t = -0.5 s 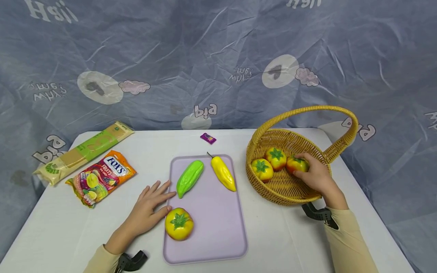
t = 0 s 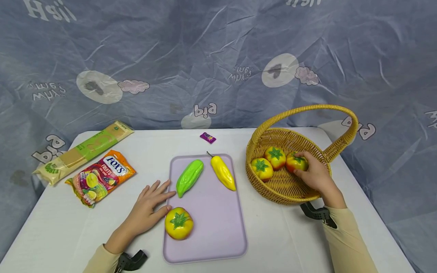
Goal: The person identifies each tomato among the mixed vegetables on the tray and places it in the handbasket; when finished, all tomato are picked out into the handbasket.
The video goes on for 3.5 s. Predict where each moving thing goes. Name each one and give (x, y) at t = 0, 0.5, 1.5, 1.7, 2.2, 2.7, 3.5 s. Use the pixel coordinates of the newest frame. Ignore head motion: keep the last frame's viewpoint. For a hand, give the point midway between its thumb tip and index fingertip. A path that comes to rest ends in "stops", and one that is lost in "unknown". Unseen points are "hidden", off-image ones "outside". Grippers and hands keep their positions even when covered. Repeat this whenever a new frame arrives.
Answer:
right hand: (300, 163) (300, 162) (302, 162) (302, 162) (290, 166) (257, 186) (196, 223)

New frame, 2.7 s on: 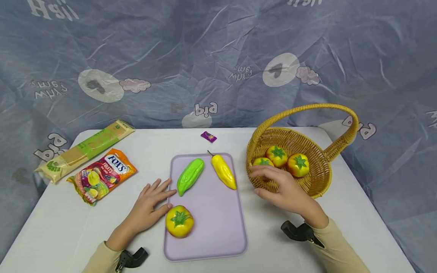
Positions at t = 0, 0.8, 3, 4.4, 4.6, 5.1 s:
yellow-red tomato: (180, 221) (180, 221) (187, 220) stops
right hand: (257, 185) (197, 221) (191, 230) stops

